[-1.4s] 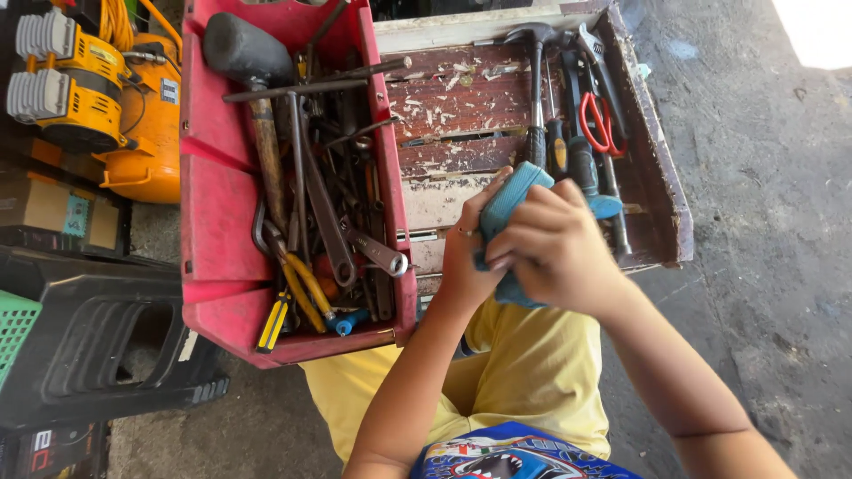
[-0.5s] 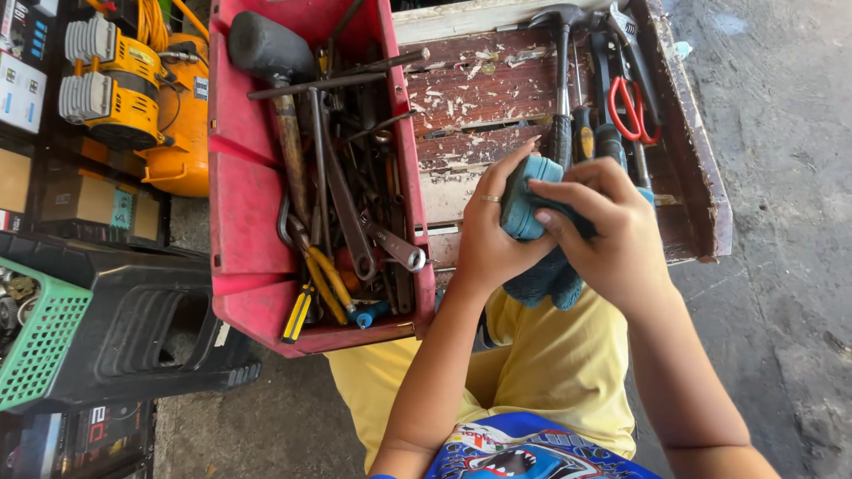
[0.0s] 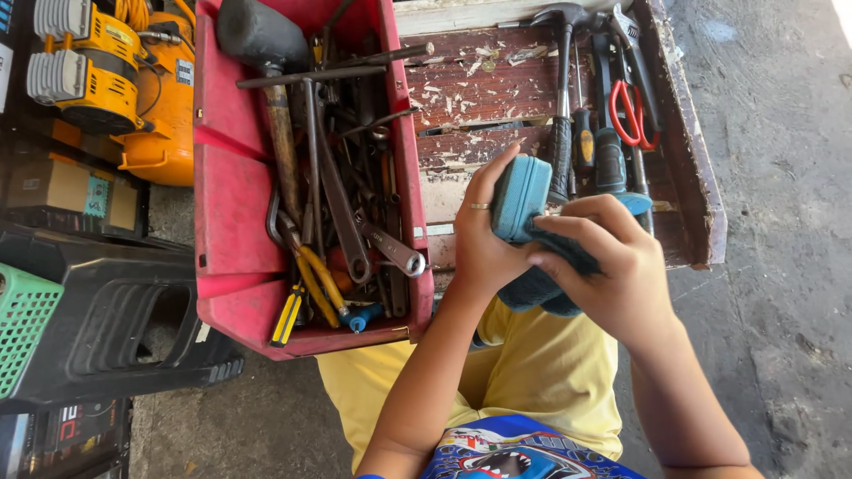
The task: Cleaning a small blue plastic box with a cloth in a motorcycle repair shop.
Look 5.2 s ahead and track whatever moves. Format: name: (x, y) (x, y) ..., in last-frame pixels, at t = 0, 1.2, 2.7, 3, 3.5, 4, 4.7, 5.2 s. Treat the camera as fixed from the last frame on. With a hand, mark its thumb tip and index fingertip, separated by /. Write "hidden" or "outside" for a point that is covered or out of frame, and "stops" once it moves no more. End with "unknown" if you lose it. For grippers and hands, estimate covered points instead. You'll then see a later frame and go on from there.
small blue plastic box: (520, 198) (518, 199) (524, 202) (523, 203) (522, 203) (515, 200) (516, 180) (512, 181)
dark teal cloth: (554, 273) (552, 268) (528, 284) (531, 285) (531, 285) (532, 282) (537, 280) (540, 268)
left hand: (546, 222)/(512, 145) (546, 217)/(507, 146) (543, 227)/(513, 151) (542, 227)/(511, 152) (544, 228)/(512, 153) (540, 220)/(500, 151) (542, 194)/(497, 128) (537, 192)/(491, 132)
right hand: (534, 245)/(535, 219) (543, 200)/(535, 202) (562, 195)/(548, 196) (561, 195)/(550, 197) (559, 195)/(547, 194) (538, 230)/(525, 223) (538, 209)/(530, 206) (530, 188)/(519, 190)

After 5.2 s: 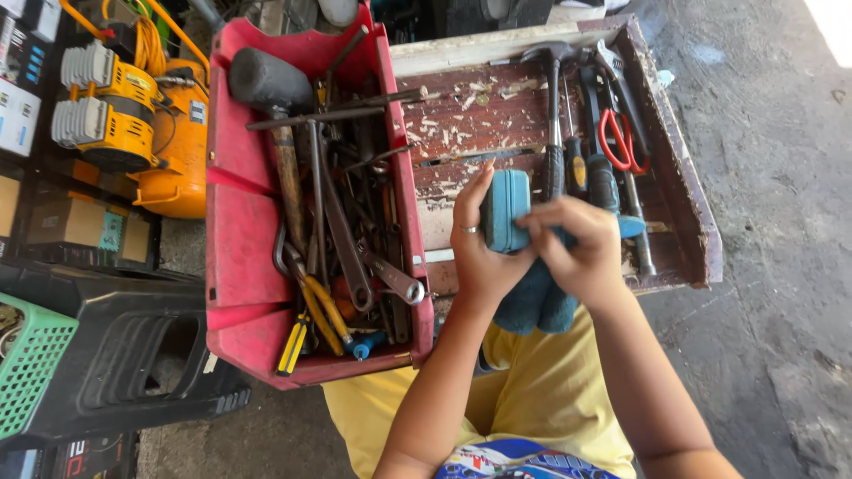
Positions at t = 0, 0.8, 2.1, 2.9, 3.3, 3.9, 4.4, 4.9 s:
small blue plastic box: (507, 210) (508, 226) (504, 222) (489, 217) (489, 215) (489, 215) (499, 214) (505, 217)
left hand: (532, 220)/(485, 166) (535, 236)/(487, 181) (527, 239)/(486, 179) (515, 232)/(468, 179) (508, 233)/(474, 171) (506, 239)/(479, 170) (518, 238)/(489, 173) (524, 239)/(493, 173)
right hand: (525, 217)/(515, 218) (532, 204)/(521, 210) (532, 206)/(516, 226) (511, 201)/(500, 223) (507, 194)/(495, 220) (530, 182)/(500, 205) (529, 204)/(503, 227) (543, 195)/(518, 219)

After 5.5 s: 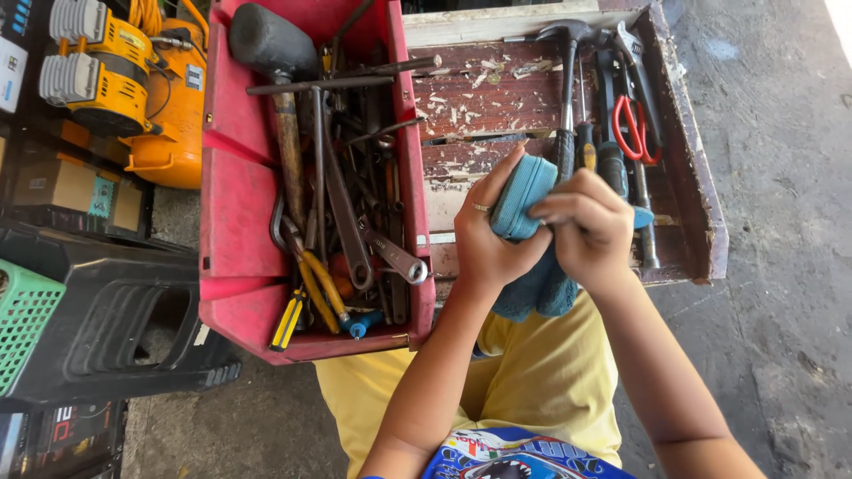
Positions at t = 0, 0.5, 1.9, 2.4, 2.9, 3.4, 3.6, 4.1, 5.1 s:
dark teal cloth: (541, 285) (532, 289) (553, 271) (546, 274) (550, 276) (543, 279) stops
right hand: (552, 187)/(529, 209) (551, 221)/(532, 215) (574, 229)/(589, 190) (563, 254)/(538, 211) (577, 241)/(601, 210) (560, 235)/(568, 223) (557, 218)/(557, 212) (551, 189)/(545, 210) (556, 205)/(534, 225)

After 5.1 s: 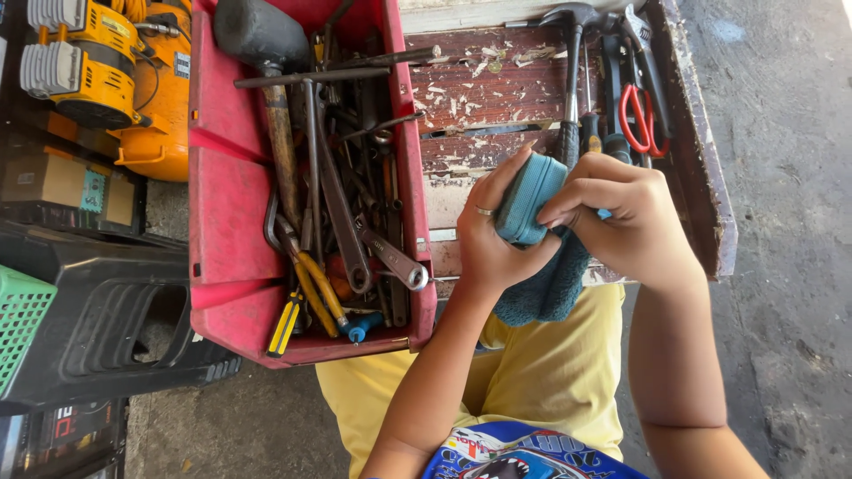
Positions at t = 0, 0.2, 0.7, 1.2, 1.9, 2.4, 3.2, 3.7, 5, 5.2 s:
small blue plastic box: (530, 198) (532, 203) (517, 223) (504, 240) (528, 231) (518, 222) (526, 217) (536, 207) (468, 172) (462, 179)
dark teal cloth: (547, 281) (548, 286) (541, 299) (538, 301) (564, 301) (571, 282) (582, 290) (562, 291) (517, 237) (520, 234)
left hand: (549, 226)/(524, 154) (549, 232)/(529, 154) (555, 239)/(517, 189) (541, 230)/(515, 195) (549, 237)/(537, 189) (559, 225)/(522, 171) (561, 228)/(528, 164) (565, 226)/(533, 165) (504, 215)/(479, 192) (507, 217)/(475, 188)
right hand: (567, 203)/(543, 226) (542, 205)/(549, 223) (463, 200)/(474, 194) (459, 195)/(441, 194) (468, 191)/(475, 174) (497, 143)/(499, 142) (619, 173)/(522, 156) (557, 226)/(550, 208) (542, 187)/(521, 185) (522, 190)/(526, 154)

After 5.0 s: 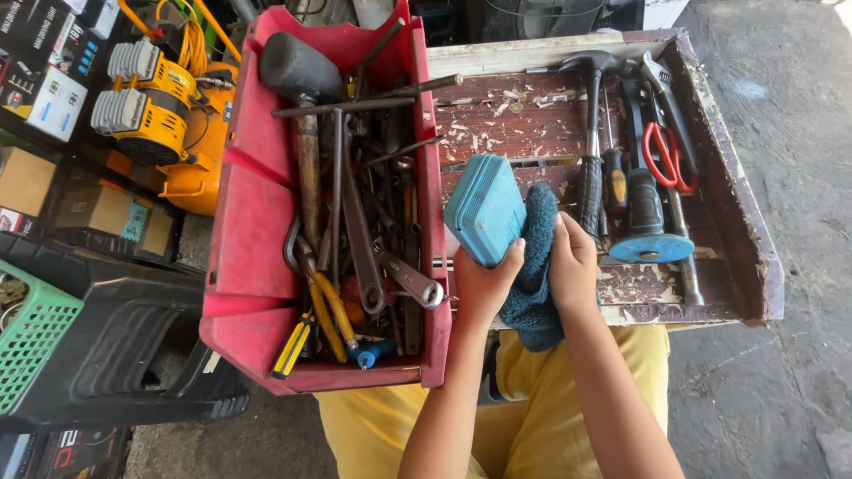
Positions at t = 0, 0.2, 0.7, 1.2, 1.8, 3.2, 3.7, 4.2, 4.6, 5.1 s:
small blue plastic box: (486, 209) (480, 215) (471, 231) (503, 237) (580, 247) (509, 259) (533, 252) (521, 264) (526, 256) (554, 273)
dark teal cloth: (535, 273) (537, 267) (562, 273) (559, 300) (557, 332) (552, 292) (614, 286) (593, 266) (594, 289) (602, 300)
left hand: (522, 250)/(497, 229) (524, 251)/(494, 225) (467, 244)/(485, 222) (472, 240)/(478, 222) (605, 288)/(575, 207) (521, 231)/(514, 222) (523, 232)/(515, 220) (523, 228)/(514, 221) (540, 231)/(518, 233) (565, 281)/(553, 248)
right hand: (559, 223)/(538, 221) (538, 223)/(541, 190) (476, 227)/(480, 200) (562, 272)/(558, 253) (589, 275)/(611, 256) (557, 234)/(552, 211) (642, 264)/(636, 229) (545, 250)/(534, 224) (601, 282)/(583, 261) (639, 276)/(664, 257)

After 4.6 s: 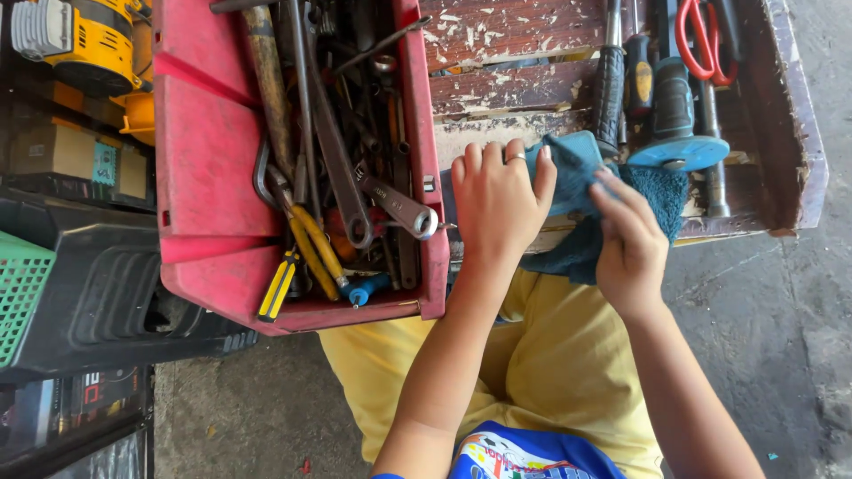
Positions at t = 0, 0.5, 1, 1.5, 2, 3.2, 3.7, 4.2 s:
small blue plastic box: (526, 184) (559, 202) (553, 237) (553, 234) (526, 209) (524, 190) stops
dark teal cloth: (606, 220) (614, 232) (610, 213) (623, 205) (600, 210) (542, 278) (528, 274) (520, 267)
left hand: (543, 151)/(517, 155) (572, 213)/(559, 173) (569, 277)/(559, 266) (559, 257)/(546, 215) (533, 250)/(522, 221) (517, 228)/(484, 198) stops
right hand: (613, 210)/(595, 186) (661, 202)/(696, 178) (611, 185)/(606, 162) (664, 193)/(668, 176) (642, 202)/(640, 196) (535, 254)/(529, 217) (512, 256)/(509, 212) (524, 245)/(513, 207)

